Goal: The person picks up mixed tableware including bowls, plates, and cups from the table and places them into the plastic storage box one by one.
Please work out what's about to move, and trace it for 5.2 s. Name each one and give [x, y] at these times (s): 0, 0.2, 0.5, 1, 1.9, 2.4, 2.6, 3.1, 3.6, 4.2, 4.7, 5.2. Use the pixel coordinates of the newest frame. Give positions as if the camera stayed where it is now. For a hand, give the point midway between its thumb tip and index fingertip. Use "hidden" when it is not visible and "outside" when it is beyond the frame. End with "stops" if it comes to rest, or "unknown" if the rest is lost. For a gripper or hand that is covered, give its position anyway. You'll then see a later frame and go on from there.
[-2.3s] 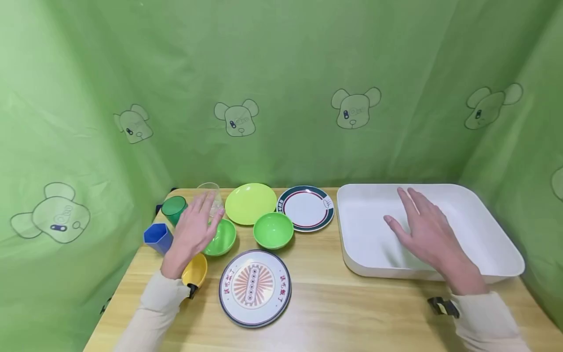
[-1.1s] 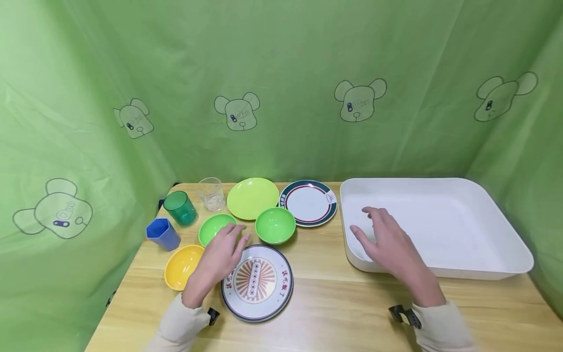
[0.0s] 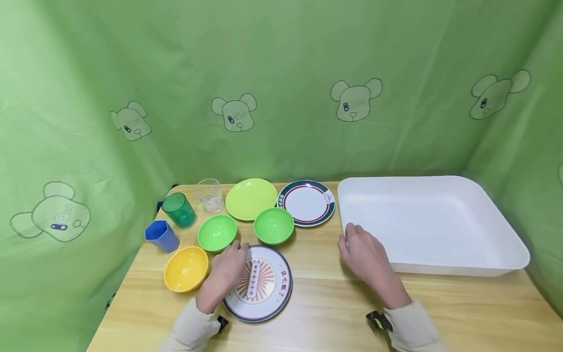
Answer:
white plate with orange sunburst pattern: [256, 283] [256, 283] [256, 283] [256, 283] [254, 283] [251, 274] [251, 262] [256, 245] [268, 227] [283, 220] [293, 214] [305, 209]
left hand: [258, 252] [258, 252] [257, 252] [256, 250] [249, 251] [245, 243] [242, 236] [241, 222] [249, 210] [264, 204] [274, 200] [284, 195]

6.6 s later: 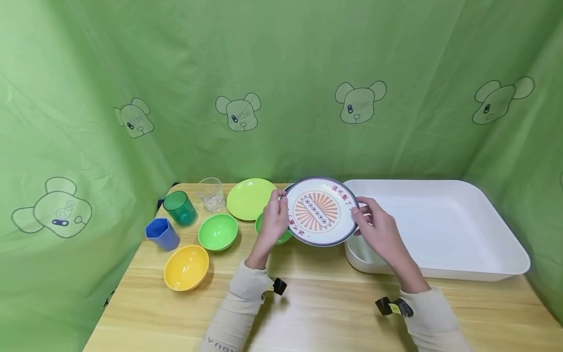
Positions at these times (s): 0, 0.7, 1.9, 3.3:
white plate with orange sunburst pattern: [321, 211] [327, 214] [359, 205] [413, 208]
left hand: [300, 196] [305, 198] [289, 201] [258, 193]
right hand: [367, 203] [370, 203] [403, 194] [460, 194]

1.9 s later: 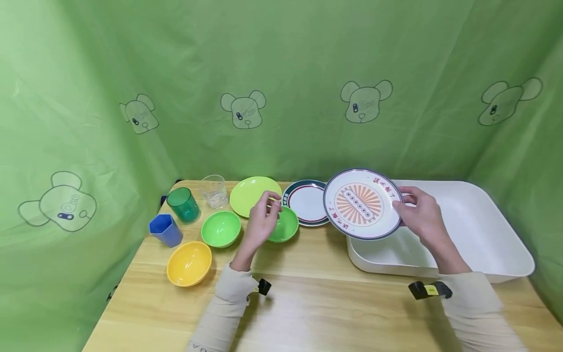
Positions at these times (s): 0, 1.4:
white plate with orange sunburst pattern: [363, 204] [417, 208]
left hand: [293, 200] [261, 191]
right hand: [408, 194] [465, 196]

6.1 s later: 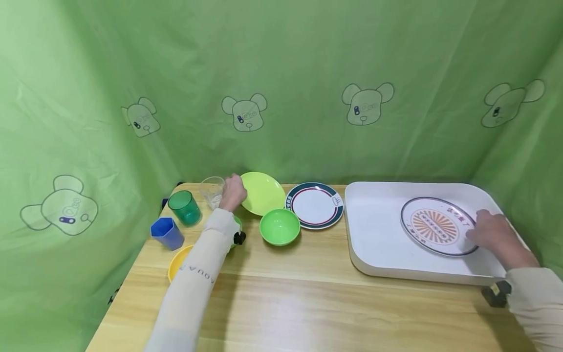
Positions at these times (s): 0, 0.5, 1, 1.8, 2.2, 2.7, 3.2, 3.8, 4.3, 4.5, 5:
lime green plate: [261, 194] [257, 192] [256, 189] [264, 186] [274, 186] [286, 188] [304, 190] [323, 189] [336, 189] [342, 190] [355, 194]
left hand: [253, 186] [249, 179] [244, 179] [253, 180] [261, 181] [272, 183] [289, 184] [305, 183] [318, 183] [323, 183] [335, 186]

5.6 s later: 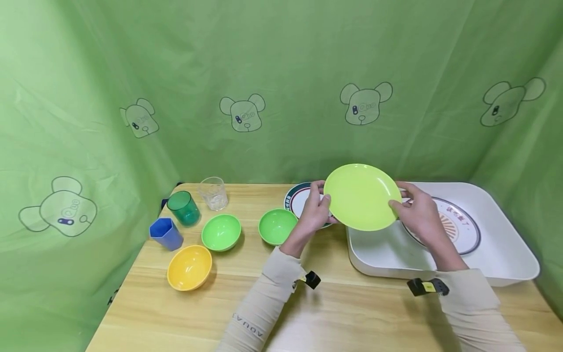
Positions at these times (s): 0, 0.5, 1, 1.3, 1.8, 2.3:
lime green plate: [362, 197] [369, 197] [386, 197] [399, 201] [410, 206] [426, 210]
left hand: [342, 188] [348, 191] [340, 192] [329, 191] [318, 191] [311, 189]
right hand: [406, 191] [414, 190] [433, 189] [446, 192] [458, 196] [474, 202]

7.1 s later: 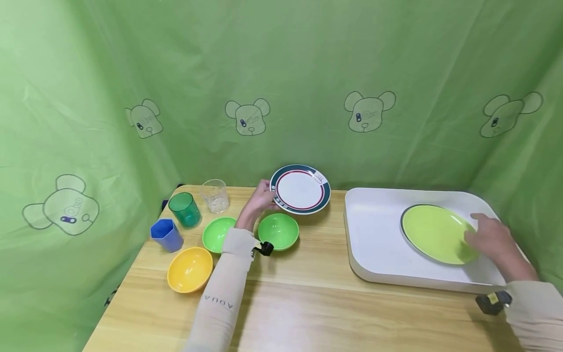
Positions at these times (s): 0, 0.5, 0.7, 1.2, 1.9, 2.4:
white plate with teal and red rim: [300, 189] [303, 187] [306, 187] [312, 187] [325, 193] [338, 198]
left hand: [291, 188] [291, 186] [293, 186] [298, 187] [310, 192] [321, 195]
right hand: [482, 221] [462, 203] [453, 198] [428, 191] [406, 187] [393, 188]

